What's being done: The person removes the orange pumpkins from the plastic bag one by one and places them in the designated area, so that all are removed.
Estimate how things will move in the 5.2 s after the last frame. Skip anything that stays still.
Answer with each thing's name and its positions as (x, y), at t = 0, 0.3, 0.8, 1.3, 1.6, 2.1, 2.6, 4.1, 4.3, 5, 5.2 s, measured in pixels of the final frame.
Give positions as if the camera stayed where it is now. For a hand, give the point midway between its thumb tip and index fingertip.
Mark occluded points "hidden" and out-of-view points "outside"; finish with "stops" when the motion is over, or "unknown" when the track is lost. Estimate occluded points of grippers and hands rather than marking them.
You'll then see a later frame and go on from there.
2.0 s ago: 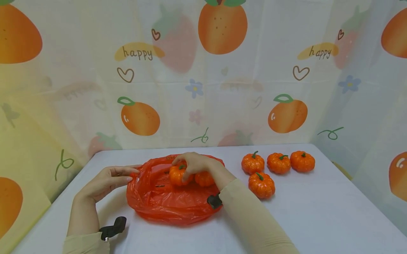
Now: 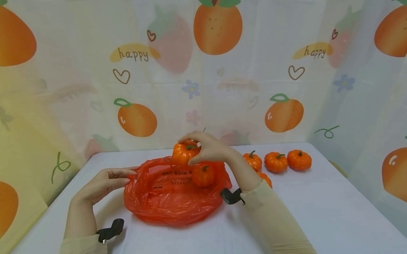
small orange pumpkin: (186, 154) (197, 155) (208, 160) (221, 162) (227, 162) (237, 159) (253, 155) (284, 170) (285, 172) (286, 180) (286, 181)
right hand: (178, 153) (188, 155) (200, 159) (213, 161) (218, 161) (228, 158) (244, 154) (274, 167) (275, 169) (277, 178) (277, 179)

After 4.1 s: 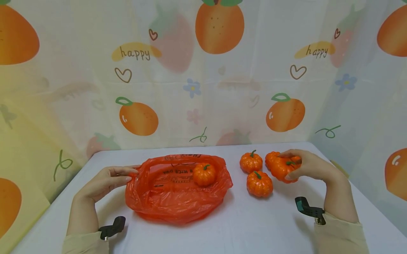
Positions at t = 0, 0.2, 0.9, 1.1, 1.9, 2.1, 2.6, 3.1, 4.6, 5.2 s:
small orange pumpkin: (285, 169) (285, 172) (286, 180) stops
right hand: (275, 166) (276, 168) (278, 178) (278, 179) (278, 178) (278, 176) (276, 167) (262, 152) (191, 147) (191, 161)

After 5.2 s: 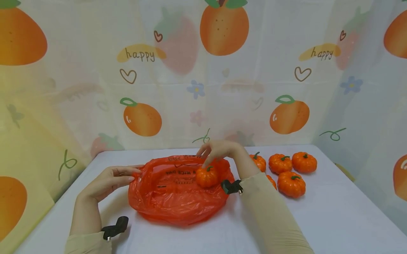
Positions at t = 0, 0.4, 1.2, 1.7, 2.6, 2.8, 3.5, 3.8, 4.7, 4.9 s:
small orange pumpkin: (207, 176) (207, 176) (207, 176) (207, 176) (204, 175) (203, 172) (202, 164) (205, 160) (223, 158) (227, 158)
right hand: (195, 162) (195, 166) (197, 172) (199, 173) (195, 171) (194, 169) (193, 161) (196, 158) (213, 156) (218, 155)

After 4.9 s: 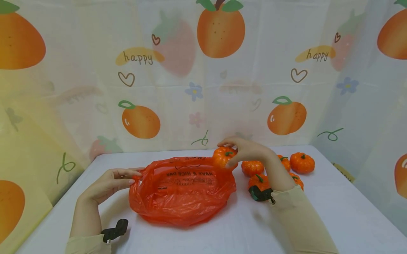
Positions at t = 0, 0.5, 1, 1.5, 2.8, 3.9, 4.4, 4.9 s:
small orange pumpkin: (225, 159) (235, 156) (246, 155) (261, 156) (297, 163) (314, 173) (314, 179) (315, 181)
right hand: (216, 156) (226, 153) (236, 152) (251, 152) (286, 158) (303, 167) (304, 173) (304, 175)

